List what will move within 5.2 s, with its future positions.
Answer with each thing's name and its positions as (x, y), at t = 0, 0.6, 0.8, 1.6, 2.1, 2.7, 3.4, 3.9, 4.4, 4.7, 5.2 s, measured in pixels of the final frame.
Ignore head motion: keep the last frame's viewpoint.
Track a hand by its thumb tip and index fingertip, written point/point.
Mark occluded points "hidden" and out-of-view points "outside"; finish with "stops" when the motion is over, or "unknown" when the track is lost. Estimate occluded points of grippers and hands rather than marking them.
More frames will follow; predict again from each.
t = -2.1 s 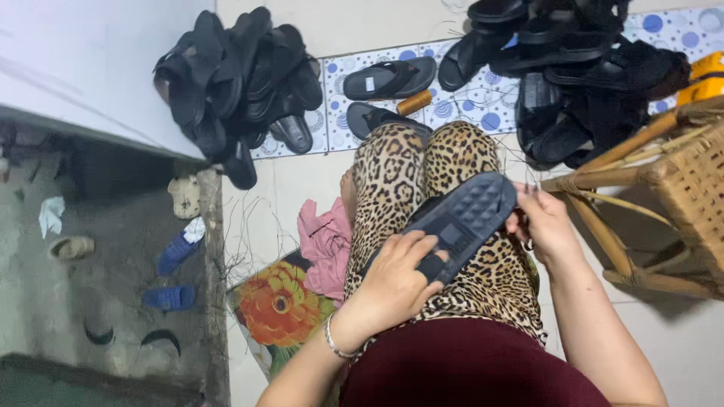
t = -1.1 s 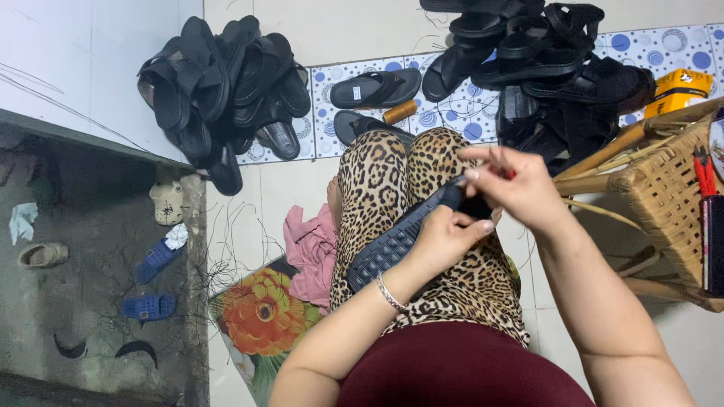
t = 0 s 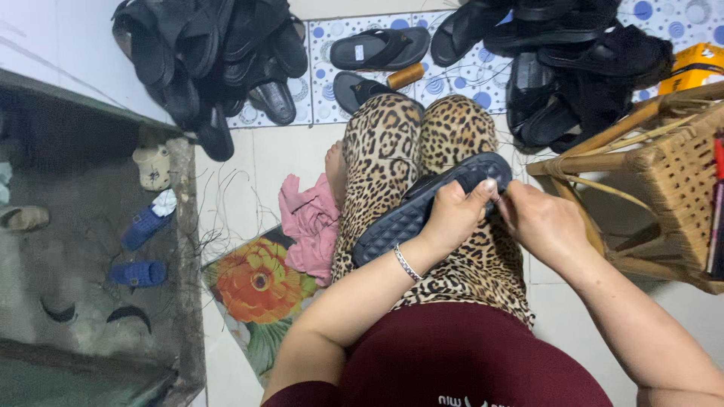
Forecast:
black cross-strap sandal: (430, 210) (448, 211) (449, 211) (451, 216) (444, 217) (146, 23) stops
black cross-strap sandal: (554, 9) (554, 9) (554, 9) (554, 9) (554, 9) (554, 9) (554, 9) (542, 25) (458, 80) (409, 157) (410, 180)
red thread snips: (500, 201) (414, 241) (381, 242) (426, 204) hidden hidden hidden hidden (545, 153) (510, 163) (501, 129)
left hand: (483, 185)/(486, 195) (352, 249)/(348, 241) (356, 238)/(355, 235) (228, 239)/(226, 245) (388, 227)/(378, 212) (237, 91)/(214, 71) (430, 126)/(419, 105) (432, 127)/(423, 105) (420, 149)/(417, 123) (454, 206)/(468, 188) (479, 182)/(463, 171)
right hand: (500, 204)/(513, 204) (407, 252)/(407, 233) (378, 246)/(390, 240) (404, 209)/(408, 199) (508, 141)/(513, 139) (551, 137)/(554, 142) (543, 33)/(538, 44) (537, 55)/(540, 69) (517, 154)/(524, 131) (496, 156)/(487, 133) (483, 131)/(481, 131)

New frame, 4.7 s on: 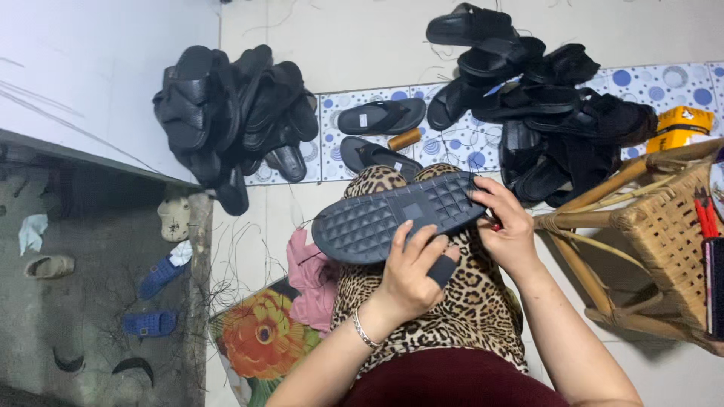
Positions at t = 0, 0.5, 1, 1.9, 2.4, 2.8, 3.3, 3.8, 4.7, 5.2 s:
black cross-strap sandal: (398, 217) (403, 235) (396, 240) (408, 235) (406, 237) (409, 240) (435, 237) (439, 236) (436, 236) (427, 240)
red thread snips: (493, 222) (486, 190) (515, 207) (490, 243) (484, 236) (488, 245) (384, 244) (373, 229) (372, 222) (468, 212)
left hand: (439, 263)/(452, 246) (465, 239)/(451, 229) (456, 203)/(464, 217) (464, 196)/(470, 211) (469, 215)/(471, 215) (415, 207)/(412, 221) (358, 236)/(350, 239) (354, 223)/(346, 234) (308, 233)/(299, 237) (272, 265)/(259, 264)
right hand: (481, 215)/(469, 196) (469, 192)/(468, 192) (493, 203)/(496, 175) (483, 244)/(494, 234) (481, 241)/(490, 237) (476, 249)/(483, 237) (380, 249)/(384, 236) (375, 234)/(379, 224) (371, 228)/(378, 222) (456, 212)/(463, 204)

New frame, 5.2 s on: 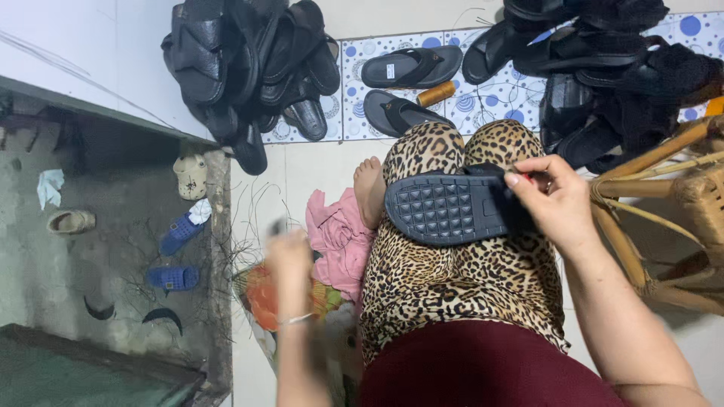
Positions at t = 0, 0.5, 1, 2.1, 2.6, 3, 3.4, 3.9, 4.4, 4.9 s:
black cross-strap sandal: (469, 207) (343, 110) (167, 58) stops
black cross-strap sandal: (577, 53) (577, 53) (577, 53) (585, 51) (564, 93) (614, 98) (475, 215) (481, 249) (470, 243) (465, 242)
red thread snips: (525, 177) (589, 179) (560, 186) hidden hidden (718, 129) (562, 179) (591, 193) (546, 233) (539, 226)
left hand: (302, 229)/(287, 229) (308, 130)/(297, 126) (281, 156)/(257, 154) (479, 201)/(472, 192) (483, 196)/(479, 179) (490, 183)/(484, 156) (460, 225)/(461, 209) (505, 219)/(515, 198) (521, 236)/(512, 230) (526, 215)/(525, 229)
right hand: (510, 178)/(518, 169) (579, 186)/(591, 176) (546, 182)/(557, 171) (642, 58)/(634, 70) (576, 102)/(589, 101) (671, 117)/(695, 110) (527, 183)/(529, 156) (573, 192)/(577, 167) (534, 235)/(543, 218) (533, 227)/(544, 226)

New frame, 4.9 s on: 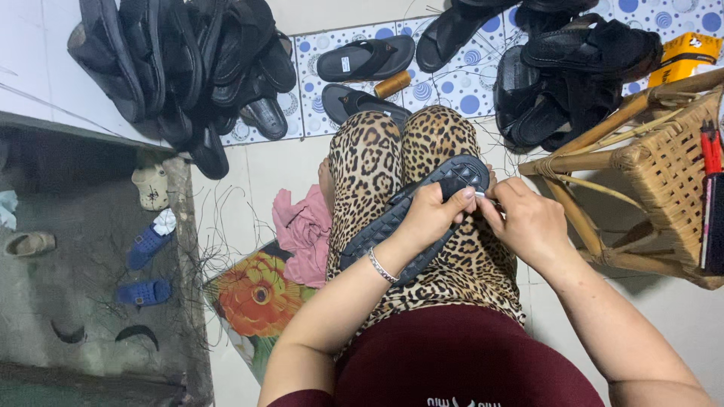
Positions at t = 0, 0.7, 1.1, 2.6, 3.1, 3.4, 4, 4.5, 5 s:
black cross-strap sandal: (414, 220) (414, 218) (425, 216) (437, 214) (430, 225) (305, 69) (298, 91) stops
red thread snips: (488, 200) (479, 195) (499, 202) hidden hidden hidden (498, 164) (437, 182) (494, 86)
left hand: (474, 190)/(475, 204) (475, 194)/(472, 214) (374, 181)/(384, 193) (316, 252)/(316, 255) (375, 253)/(343, 267) (276, 169)/(247, 195) (210, 231)/(204, 239) (249, 191)/(216, 174) (378, 142)/(351, 114)
right hand: (482, 202)/(492, 200) (479, 202)/(491, 200) (488, 203)/(497, 197) (365, 249)/(371, 245) (466, 183)/(473, 175) (530, 163)/(539, 162) (485, 162)/(493, 155) (422, 185)/(430, 170) (485, 80)/(486, 90)

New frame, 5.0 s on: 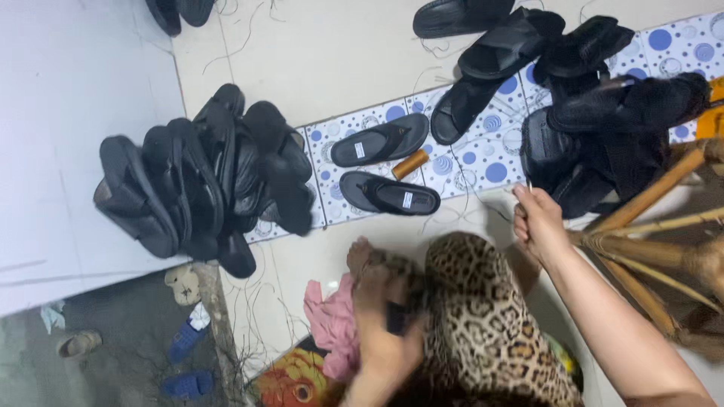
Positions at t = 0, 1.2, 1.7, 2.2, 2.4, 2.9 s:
black cross-strap sandal: hidden (493, 158) (467, 227) (467, 397) (470, 389) (460, 387)
red thread snips: (528, 194) (519, 203) (566, 309) (582, 357) (588, 340) (583, 344)
left hand: (412, 304)/(377, 269) (406, 275)/(387, 257) (326, 338)/(330, 306) outside/(408, 392) (455, 403)/(421, 373) outside
right hand: (517, 188)/(518, 198) (510, 182)/(514, 191) (535, 315)/(537, 294) (552, 347)/(552, 330) (563, 339)/(559, 315) (568, 341)/(554, 322)

